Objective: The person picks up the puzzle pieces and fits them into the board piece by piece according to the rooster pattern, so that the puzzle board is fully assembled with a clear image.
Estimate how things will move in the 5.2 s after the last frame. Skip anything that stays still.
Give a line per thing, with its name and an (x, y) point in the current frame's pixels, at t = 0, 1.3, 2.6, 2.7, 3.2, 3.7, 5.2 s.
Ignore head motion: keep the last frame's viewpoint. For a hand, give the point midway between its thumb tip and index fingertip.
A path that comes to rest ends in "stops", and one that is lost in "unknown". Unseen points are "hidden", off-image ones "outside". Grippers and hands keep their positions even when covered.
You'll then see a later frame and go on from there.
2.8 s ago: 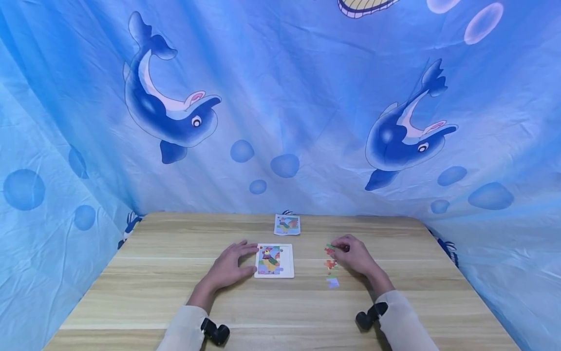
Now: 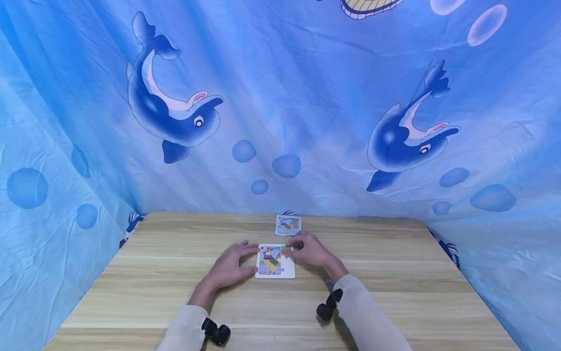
orange multicolored puzzle piece: (331, 266) (331, 266) (331, 266) (331, 266) (331, 264) (322, 257) (284, 258)
right hand: (282, 254) (290, 251) (332, 269) (332, 269) (332, 269) (323, 261) (284, 261)

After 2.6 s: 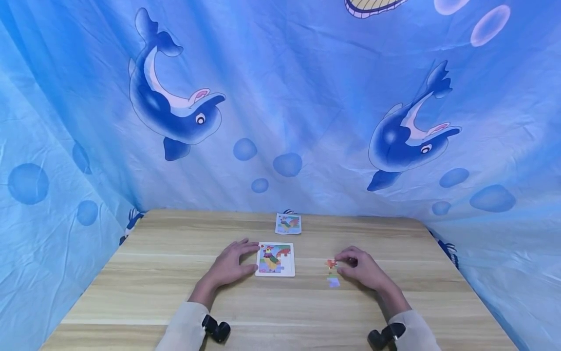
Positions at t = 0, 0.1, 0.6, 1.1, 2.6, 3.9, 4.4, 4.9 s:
orange multicolored puzzle piece: (331, 264) (331, 264) (331, 263) (323, 256) (285, 256) stops
right hand: (332, 267) (332, 268) (332, 268) (323, 259) (284, 260) (279, 259) (277, 260) (306, 255)

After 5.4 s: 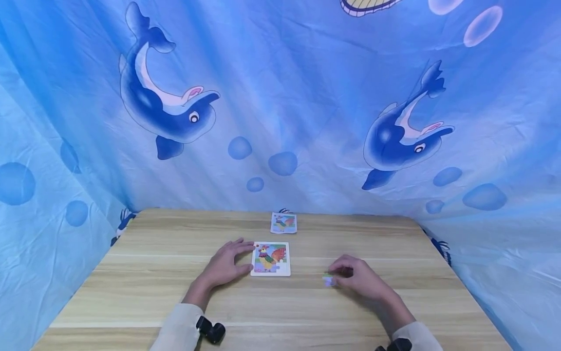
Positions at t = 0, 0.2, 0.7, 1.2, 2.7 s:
lavender and green puzzle piece: (328, 280) (328, 280) (328, 280) (328, 279) (292, 261)
right hand: (326, 279) (325, 281) (326, 283) (326, 283) (289, 266)

